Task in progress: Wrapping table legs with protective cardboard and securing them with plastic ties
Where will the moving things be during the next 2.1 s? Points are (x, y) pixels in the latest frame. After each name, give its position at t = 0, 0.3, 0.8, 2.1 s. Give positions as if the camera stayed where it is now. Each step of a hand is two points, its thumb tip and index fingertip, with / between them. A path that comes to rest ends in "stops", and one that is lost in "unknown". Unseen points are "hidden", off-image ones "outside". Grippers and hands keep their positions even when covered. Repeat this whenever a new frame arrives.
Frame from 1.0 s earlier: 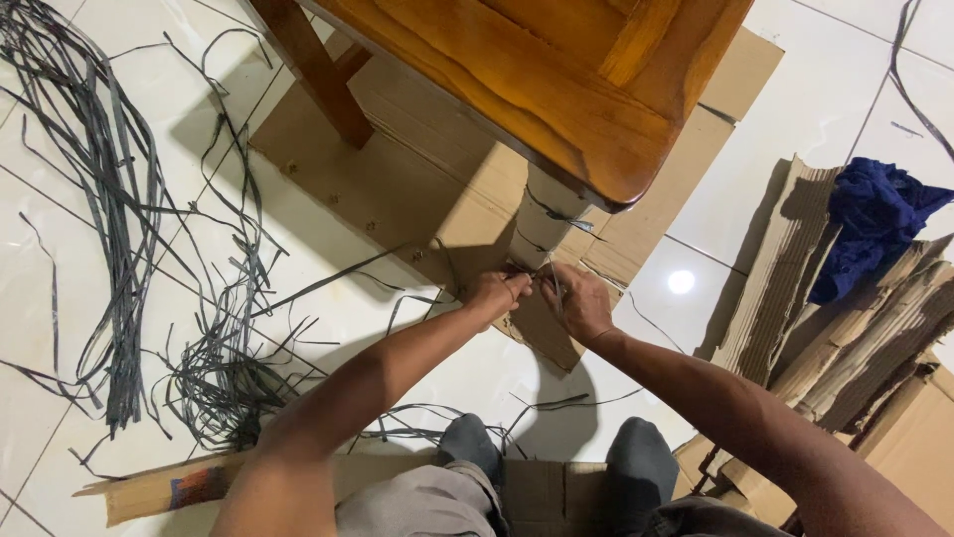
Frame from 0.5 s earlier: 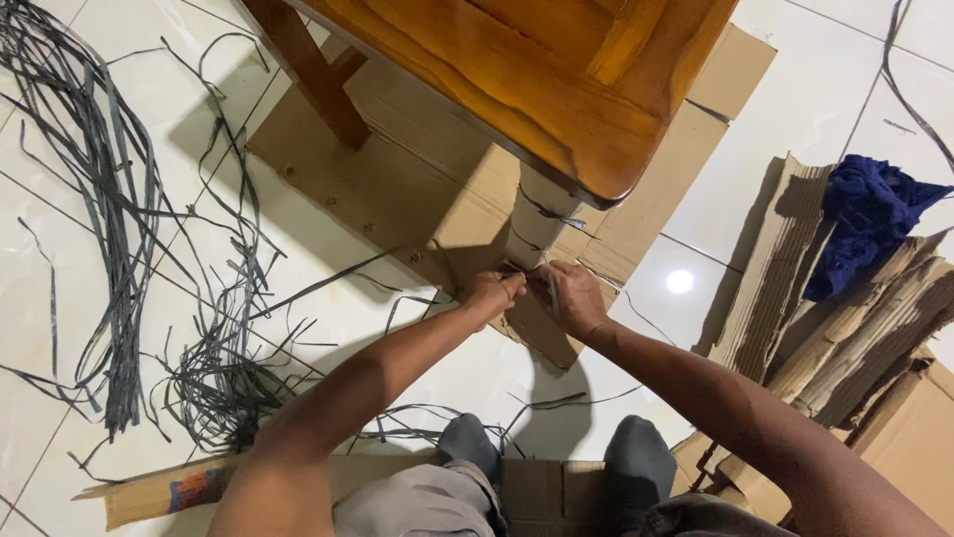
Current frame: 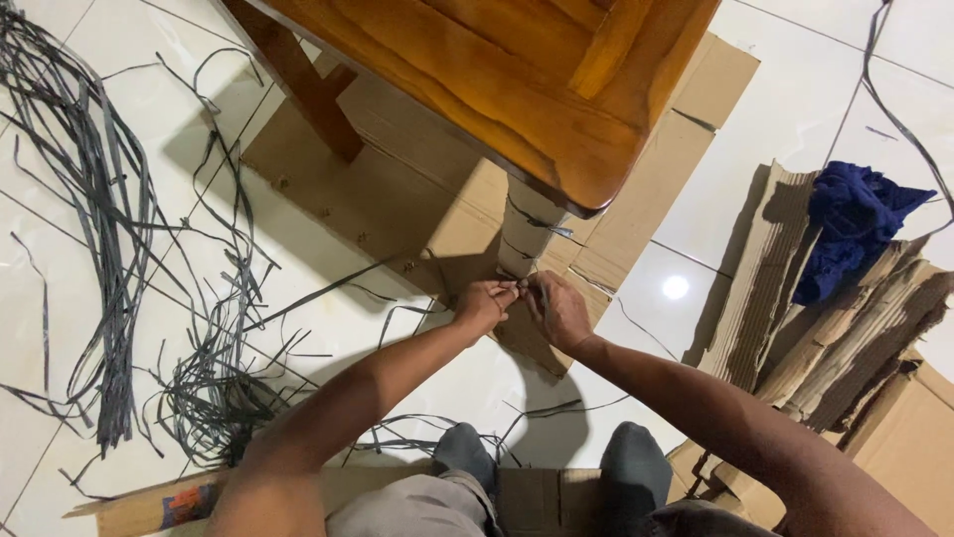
right hand: (525, 296)/(527, 288) (525, 293)/(529, 289) (527, 293)/(529, 294) (548, 318)/(546, 310)

